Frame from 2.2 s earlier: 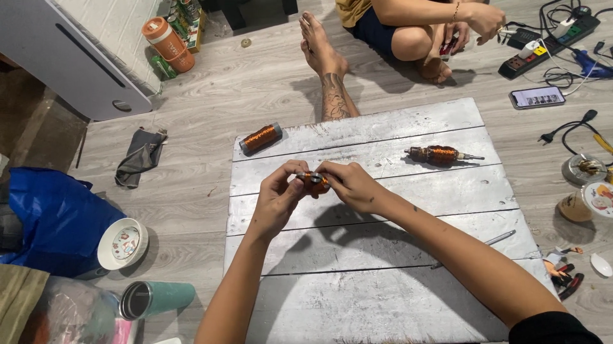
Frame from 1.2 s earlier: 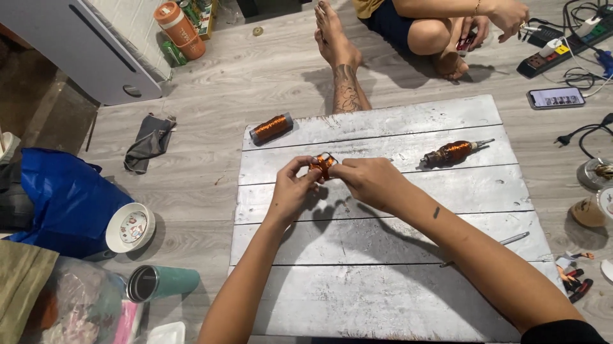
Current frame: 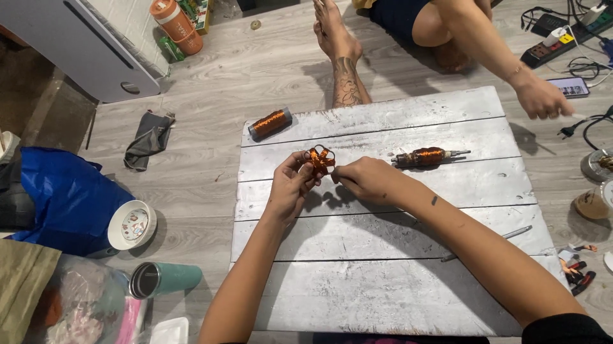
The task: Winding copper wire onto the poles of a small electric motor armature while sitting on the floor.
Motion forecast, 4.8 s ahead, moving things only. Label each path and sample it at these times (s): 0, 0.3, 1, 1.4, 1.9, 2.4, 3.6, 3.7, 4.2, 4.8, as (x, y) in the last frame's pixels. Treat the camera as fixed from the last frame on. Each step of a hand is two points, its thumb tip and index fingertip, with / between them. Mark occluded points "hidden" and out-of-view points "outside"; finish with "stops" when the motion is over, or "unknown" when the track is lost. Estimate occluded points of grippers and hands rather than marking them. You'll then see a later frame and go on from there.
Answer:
small copper-wound motor armature: (320, 161) (320, 161) (331, 168) (337, 181) (339, 188) (323, 186) (269, 131) (262, 129) (224, 116) (200, 143)
long copper-wound rotor with steel shaft: (427, 157) (427, 157) (427, 157) (427, 157) (427, 157) (380, 154) (420, 173) (423, 168) (427, 173) (432, 172)
left hand: (310, 163)/(311, 158) (312, 162)/(311, 157) (328, 173)/(325, 166) (342, 186)/(340, 175) (350, 194)/(340, 184) (333, 191)/(326, 181) (273, 132)/(271, 123) (268, 128)/(264, 121) (222, 119)/(221, 112) (210, 153)/(203, 144)
right hand: (343, 179)/(337, 180) (343, 183)/(342, 185) (347, 187)/(347, 191) (350, 180)/(355, 180) (354, 171)/(352, 171) (365, 173)/(362, 148) (417, 181)/(404, 156) (419, 177)/(407, 155) (427, 181)/(415, 153) (436, 184)/(420, 150)

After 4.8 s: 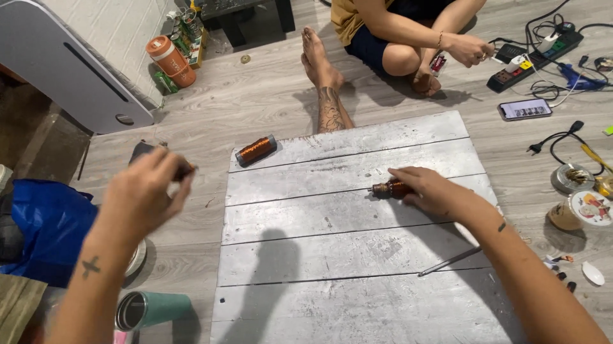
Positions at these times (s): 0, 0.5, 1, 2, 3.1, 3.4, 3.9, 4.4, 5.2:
small copper-wound motor armature: (181, 169) (280, 222) (309, 229) (298, 205) (302, 205) (300, 198) (317, 213) (318, 215) (299, 196)
long copper-wound rotor with steel shaft: (399, 189) (303, 184) stops
left hand: (191, 178)/(184, 170) (288, 224)/(283, 222) (317, 233)/(316, 227) (296, 214)/(292, 205) (298, 212)/(296, 199) (296, 204)/(294, 195) (321, 218)/(317, 203) (323, 224)/(315, 208) (312, 200)/(300, 189)
right hand: (406, 200)/(389, 170) (303, 231)/(291, 196) (330, 202)/(329, 208) (322, 228)/(317, 223) (328, 230)/(327, 223) (322, 227)/(319, 225) (333, 203)/(331, 202) (332, 192)/(321, 190) (318, 205)/(317, 206)

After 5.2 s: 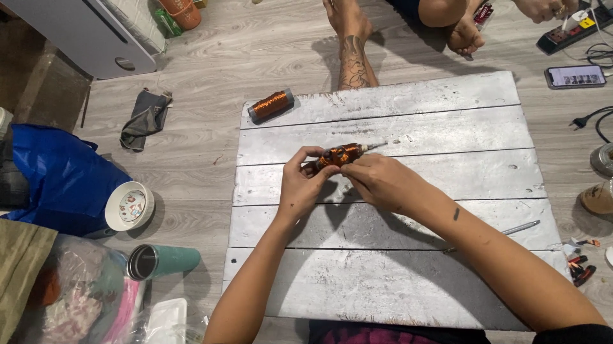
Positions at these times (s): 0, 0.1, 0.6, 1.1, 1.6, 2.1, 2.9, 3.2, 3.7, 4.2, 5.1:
small copper-wound motor armature: (326, 162) (330, 167) (345, 181) (321, 152) (331, 169) (340, 193) (338, 198) (335, 195) (267, 146) (229, 125) (267, 92)
long copper-wound rotor with steel shaft: (349, 153) (349, 153) (349, 153) (349, 153) (349, 153) (349, 153) (385, 163) (390, 159) (494, 111) (489, 153) hidden
left hand: (342, 169)/(328, 154) (349, 178)/(335, 160) (347, 190)/(341, 171) (321, 158)/(313, 149) (346, 177)/(332, 160) (346, 202)/(348, 182) (342, 206)/(345, 190) (336, 203)/(339, 189) (265, 152)/(265, 134) (227, 136)/(225, 116) (272, 102)/(272, 87)
right hand: (347, 175)/(344, 175) (353, 167)/(350, 165) (356, 156)/(349, 164) (339, 187)/(340, 192) (348, 191)/(355, 198) (361, 193)/(366, 197) (422, 159)/(384, 152) (417, 150)/(397, 145) (513, 123)/(500, 88) (516, 162)/(496, 130) (316, 95)/(313, 100)

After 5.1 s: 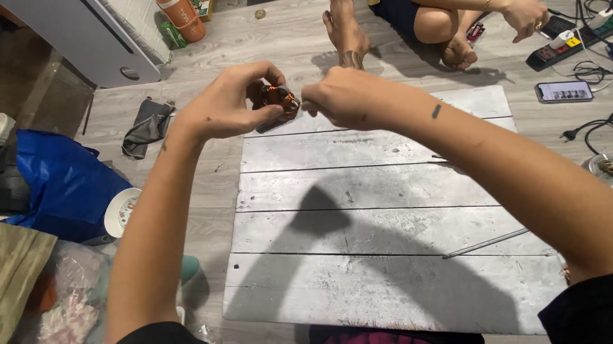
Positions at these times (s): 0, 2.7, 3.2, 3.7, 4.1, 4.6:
small copper-wound motor armature: (276, 99) (27, 91) (303, 133) (364, 161) (341, 153) (360, 180)
left hand: (280, 109)/(280, 95) (69, 107)/(63, 79) (312, 143)/(308, 130) (367, 166)/(368, 149) (341, 158)/(336, 146) (363, 188)/(358, 173)
right hand: (320, 104)/(317, 108) (446, 103)/(441, 109) (350, 162)/(343, 104) (384, 132)/(382, 139) (364, 195)/(357, 193) (382, 157)/(372, 157)

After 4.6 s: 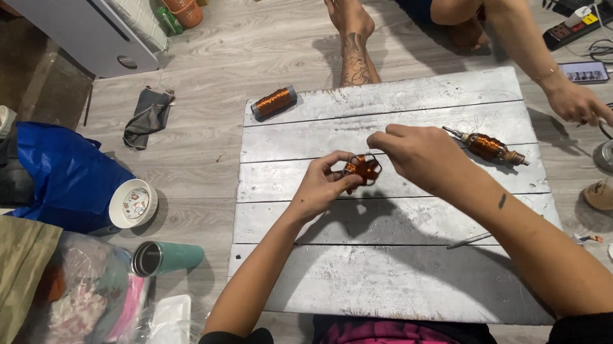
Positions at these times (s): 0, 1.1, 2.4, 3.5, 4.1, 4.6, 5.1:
small copper-wound motor armature: (362, 170) (371, 176) (373, 184) (371, 197) (352, 164) (334, 149) (328, 146)
left hand: (365, 179)/(360, 163) (369, 182)/(366, 171) (369, 191)/(367, 178) (379, 207)/(372, 194) (349, 169)/(345, 164) (330, 150)/(327, 148) (338, 152)/(328, 147)
right hand: (386, 146)/(375, 146) (387, 149)/(375, 145) (379, 161)/(373, 162) (390, 171)/(385, 171) (372, 191)/(369, 188) (373, 193)/(367, 193) (375, 194)/(363, 193)

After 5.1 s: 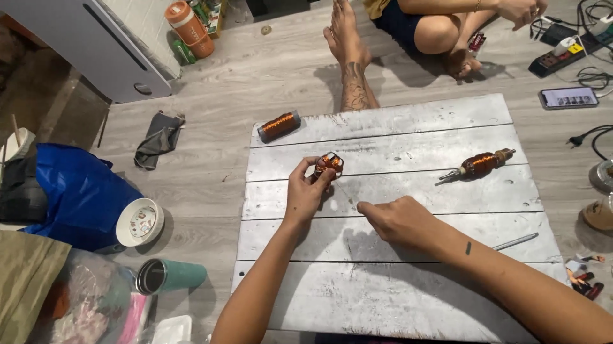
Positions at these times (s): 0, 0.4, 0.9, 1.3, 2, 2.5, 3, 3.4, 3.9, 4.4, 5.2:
small copper-wound motor armature: (329, 167) (338, 174) (369, 201) (373, 210) (360, 192) (381, 217) (347, 180) (360, 197) (373, 205) (343, 178) (373, 209)
left hand: (337, 172)/(329, 168) (343, 178)/(337, 175) (373, 205)/(371, 200) (369, 208)/(370, 202) (357, 195)/(357, 191) (378, 217)/(379, 210) (344, 181)/(343, 180) (361, 199)/(360, 195) (367, 205)/(366, 200) (340, 175)/(339, 175) (372, 211)/(372, 205)
right hand: (373, 213)/(362, 211) (378, 204)/(363, 202) (392, 186)/(377, 184) (381, 185)/(370, 186) (375, 204)/(366, 203) (384, 180)/(380, 183) (364, 220)/(362, 217) (380, 189)/(372, 189) (382, 195)/(372, 191) (367, 213)/(365, 212) (383, 181)/(378, 181)

